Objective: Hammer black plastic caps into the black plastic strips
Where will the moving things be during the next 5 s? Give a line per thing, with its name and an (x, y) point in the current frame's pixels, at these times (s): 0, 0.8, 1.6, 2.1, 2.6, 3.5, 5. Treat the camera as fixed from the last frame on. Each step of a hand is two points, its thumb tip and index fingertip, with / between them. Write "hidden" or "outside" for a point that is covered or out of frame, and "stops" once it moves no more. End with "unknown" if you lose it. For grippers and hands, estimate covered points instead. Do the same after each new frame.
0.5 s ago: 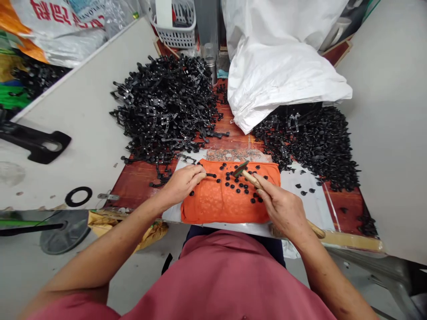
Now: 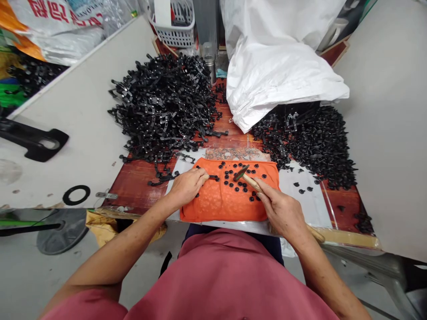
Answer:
small hammer with wooden handle: (270, 198) (267, 199) (256, 191) (256, 190) (292, 214) (318, 201) (289, 205)
black plastic strip: hidden hidden hidden hidden hidden (275, 176) (216, 192)
left hand: (206, 176)/(204, 182) (207, 177)/(204, 183) (208, 178)/(206, 183) (209, 176)/(208, 181) (207, 99)/(208, 100) (280, 190)/(280, 178) (221, 185)/(212, 196)
right hand: (263, 194)/(256, 179) (258, 195)/(251, 181) (245, 188)/(236, 172) (251, 189)/(244, 171) (291, 209)/(285, 195) (306, 198)/(299, 189) (281, 207)/(279, 205)

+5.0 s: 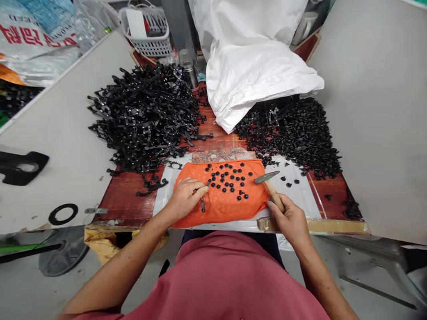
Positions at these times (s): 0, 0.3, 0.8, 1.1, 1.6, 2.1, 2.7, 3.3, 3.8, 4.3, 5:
small hammer with wooden handle: (277, 200) (276, 200) (275, 200) (254, 196) (249, 200) (250, 198) (270, 207) (266, 207) (263, 202) (260, 205) (259, 202)
black plastic strip: (202, 195) (202, 197) (203, 198) (203, 197) (204, 197) (209, 198) (205, 185) (206, 186) (207, 188) (207, 188) (203, 197)
left hand: (206, 188)/(198, 200) (207, 187)/(201, 200) (209, 187)/(202, 200) (209, 187)/(201, 199) (210, 187)/(204, 200) (208, 205)/(210, 203) (211, 184)/(209, 190) (211, 185)/(208, 192) (213, 187)/(210, 192) (213, 188)/(210, 192) (198, 201)/(206, 203)
right hand: (269, 202)/(268, 201) (269, 203)/(268, 200) (270, 202)/(267, 195) (246, 194)/(240, 180) (236, 195)/(230, 180) (235, 192)/(227, 179) (261, 203)/(256, 187) (258, 201)/(252, 187) (253, 198)/(247, 181) (245, 199)/(238, 184) (240, 196)/(234, 182)

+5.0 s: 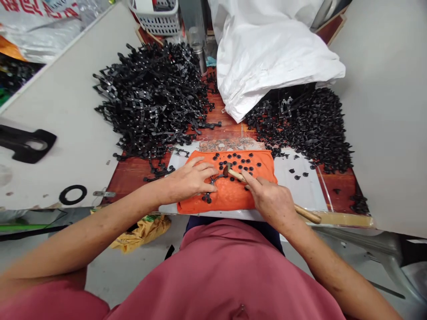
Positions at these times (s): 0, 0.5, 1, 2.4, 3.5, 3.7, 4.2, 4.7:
small hammer with wooden handle: (267, 192) (273, 190) (269, 192) (259, 176) (267, 173) (266, 186) (261, 187) (264, 184)
black plastic strip: (211, 185) (205, 182) (197, 168) (206, 162) (200, 168) (207, 174) (211, 175) (213, 177)
left hand: (206, 189)/(213, 191) (200, 184)/(209, 178) (199, 151)/(201, 156) (209, 147)/(208, 149) (206, 158)/(208, 154) (210, 166)/(211, 162) (214, 164)/(211, 165) (216, 168)/(213, 167)
right hand: (248, 185)/(242, 172) (266, 187)/(259, 170) (260, 187)/(253, 172) (244, 170)/(239, 157) (260, 169)/(256, 153) (255, 180)/(250, 166) (244, 180)/(240, 165) (249, 178)/(245, 164)

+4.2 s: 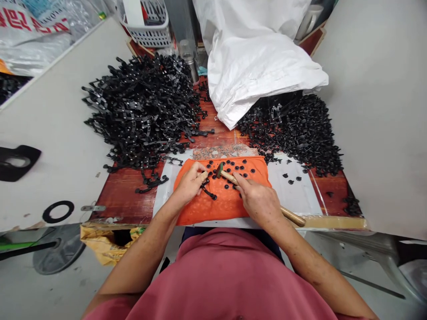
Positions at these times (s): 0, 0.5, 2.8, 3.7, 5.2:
small hammer with wooden handle: (256, 194) (259, 191) (289, 200) (286, 199) (259, 200)
black plastic strip: hidden hidden hidden (276, 90) (205, 185)
left hand: (209, 172)/(205, 173) (210, 176)/(208, 176) (197, 115)/(199, 113) (279, 99)/(273, 101) (207, 181)/(203, 187)
right hand: (239, 188)/(234, 173) (243, 185)/(240, 172) (287, 197)/(282, 184) (287, 197)/(280, 186) (250, 204)/(249, 202)

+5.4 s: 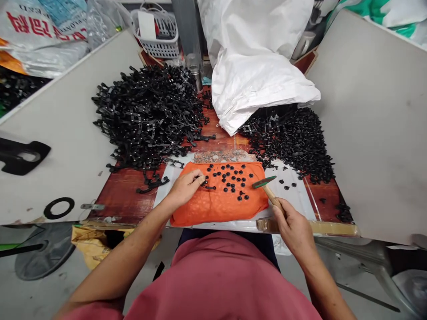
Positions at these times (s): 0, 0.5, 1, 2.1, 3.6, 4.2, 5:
small hammer with wooden handle: (277, 206) (276, 206) (279, 200) (249, 188) (255, 188) (254, 187) (243, 181)
black plastic strip: (205, 183) (211, 178) (212, 178) (212, 177) (197, 167) stops
left hand: (203, 178)/(199, 184) (209, 173)/(206, 179) (211, 172)/(207, 179) (210, 174)/(211, 176) (200, 168)/(201, 165) stops
right hand: (273, 207)/(270, 203) (273, 207)/(271, 204) (275, 201)/(272, 193) (238, 182)/(231, 167) (247, 185)/(241, 170) (243, 182)/(237, 167) (232, 176)/(224, 159)

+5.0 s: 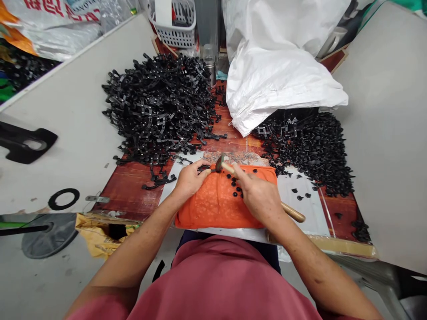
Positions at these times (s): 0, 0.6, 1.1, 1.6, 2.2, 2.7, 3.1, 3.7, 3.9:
small hammer with wooden handle: (255, 188) (253, 187) (231, 182) (240, 179) (235, 162) (224, 172) (274, 186) (275, 194) (271, 194)
black plastic strip: (205, 168) (205, 169) (222, 167) (221, 179) (196, 188) (184, 194) (204, 177) stops
left hand: (209, 171)/(211, 167) (209, 172)/(211, 167) (215, 169)/(221, 158) (213, 185)/(212, 165) (197, 181)/(197, 192) (186, 187)/(185, 198) (204, 171)/(196, 181) stops
right hand: (243, 181)/(236, 163) (242, 183)/(233, 165) (222, 189)/(224, 185) (232, 184)/(237, 188) (223, 161)/(225, 160) (214, 173)/(216, 171) (271, 187)/(267, 179) (274, 198)/(270, 188) (270, 197)/(266, 187)

